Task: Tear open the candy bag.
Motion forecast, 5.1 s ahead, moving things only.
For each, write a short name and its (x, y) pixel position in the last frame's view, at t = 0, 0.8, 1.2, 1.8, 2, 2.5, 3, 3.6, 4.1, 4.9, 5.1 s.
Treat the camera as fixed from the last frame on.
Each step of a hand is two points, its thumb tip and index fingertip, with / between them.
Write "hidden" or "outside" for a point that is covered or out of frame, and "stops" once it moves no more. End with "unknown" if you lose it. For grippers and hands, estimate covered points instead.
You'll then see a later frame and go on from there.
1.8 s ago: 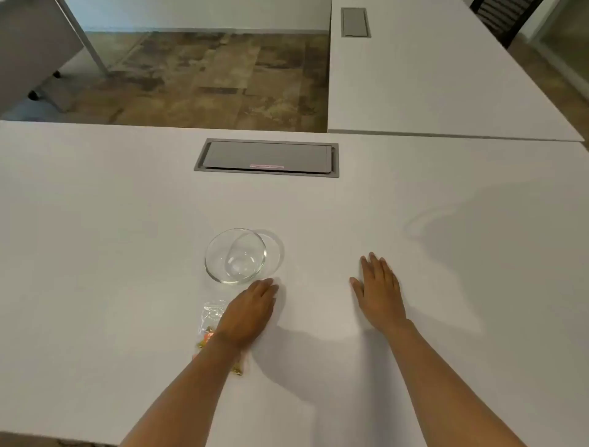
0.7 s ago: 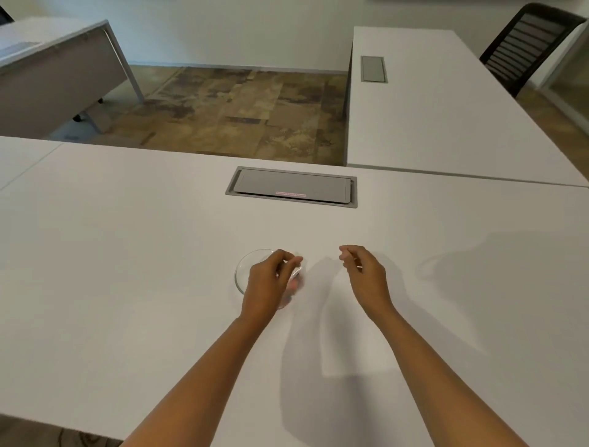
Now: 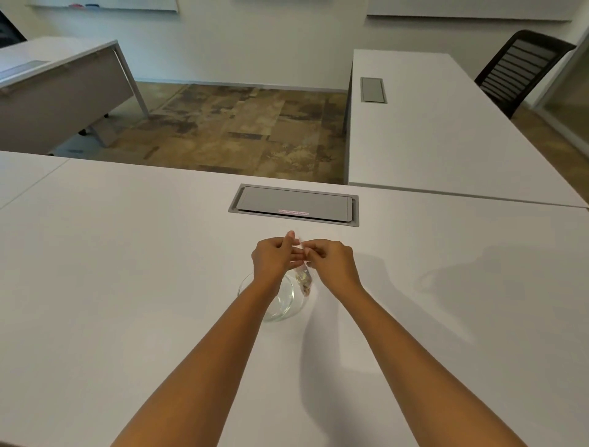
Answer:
clear plastic candy bag: (304, 272) (310, 264) (306, 266) (302, 268) (301, 269) (310, 275) (311, 280) (318, 283) (318, 275) (315, 269) (316, 277)
colorful wrapped candies: (305, 280) (311, 273) (308, 274) (302, 278) (299, 279) (304, 284) (309, 289) (313, 284) (316, 281) (315, 274) (312, 273)
left hand: (290, 232)/(297, 241) (304, 241)/(305, 240) (301, 247)/(302, 244) (302, 251)/(301, 245) (303, 246)/(301, 244) (304, 249)/(305, 242) (308, 251)/(310, 254) (318, 259)/(320, 262) (309, 259)/(307, 262) (306, 245)/(304, 241) (318, 240)/(313, 238)
right hand: (308, 248)/(305, 243) (306, 251)/(308, 251) (301, 250)/(308, 248) (309, 250)/(310, 245) (308, 246)/(309, 245) (318, 251)/(317, 251) (321, 253)/(319, 254) (331, 262)/(323, 261) (328, 264)/(333, 251) (322, 264)/(326, 251) (320, 261)/(320, 252)

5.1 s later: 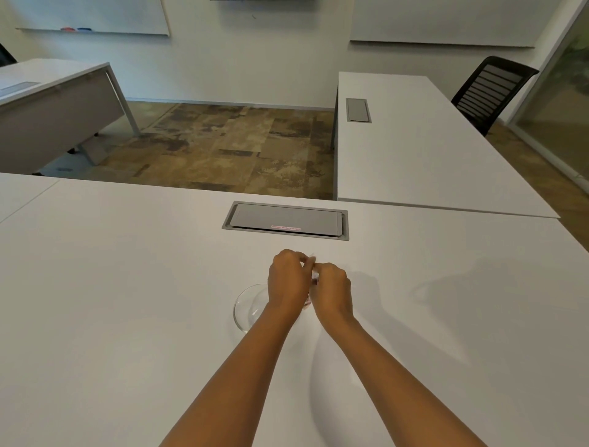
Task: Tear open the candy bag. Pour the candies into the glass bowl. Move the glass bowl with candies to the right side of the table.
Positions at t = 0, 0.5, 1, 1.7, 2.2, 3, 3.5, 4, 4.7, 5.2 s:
clear plastic candy bag: (310, 290) (300, 280) (291, 272) (283, 284) (271, 294) (262, 292) (265, 280) (273, 293) (257, 350) (257, 380)
colorful wrapped candies: (306, 287) (299, 284) (299, 279) (285, 286) (277, 305) (261, 318) stops
left hand: (311, 254)/(306, 253) (296, 256)/(301, 250) (274, 250)/(281, 246) (250, 275)/(250, 274) (243, 296)/(243, 293) (247, 303)/(246, 296) (239, 282)/(242, 281) (239, 280)/(239, 277) (230, 331)/(230, 321) (221, 380)/(228, 356)
right hand: (313, 275)/(313, 266) (332, 270)/(331, 258) (316, 269)/(311, 264) (305, 269)/(310, 273) (279, 269)/(286, 269) (252, 264)/(259, 258) (278, 249)/(282, 251) (307, 274)/(300, 282) (281, 340)/(286, 341) (289, 383)/(284, 375)

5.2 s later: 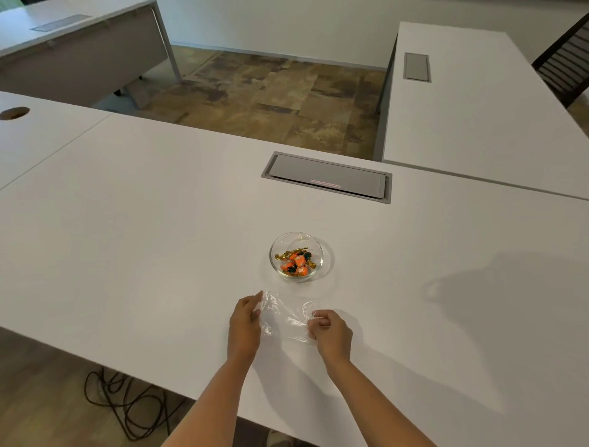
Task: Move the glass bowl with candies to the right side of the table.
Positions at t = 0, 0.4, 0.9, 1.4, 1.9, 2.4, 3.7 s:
glass bowl: (296, 256) (296, 256) (296, 256) (298, 255) (339, 230) (441, 226) (478, 247)
colorful wrapped candies: (296, 263) (296, 263) (296, 263) (297, 261) (336, 236) (438, 231) (476, 251)
left hand: (253, 312)/(260, 293) (257, 309)/(261, 291) (264, 253)/(263, 245) (272, 246)/(276, 245) (312, 218)/(315, 217) (413, 213)/(410, 211) (451, 239)/(447, 235)
right hand: (316, 325)/(313, 318) (310, 324)/(317, 311) (299, 283)/(328, 251) (290, 281)/(313, 249) (330, 255)/(356, 227) (433, 250)/(457, 224) (474, 273)/(488, 246)

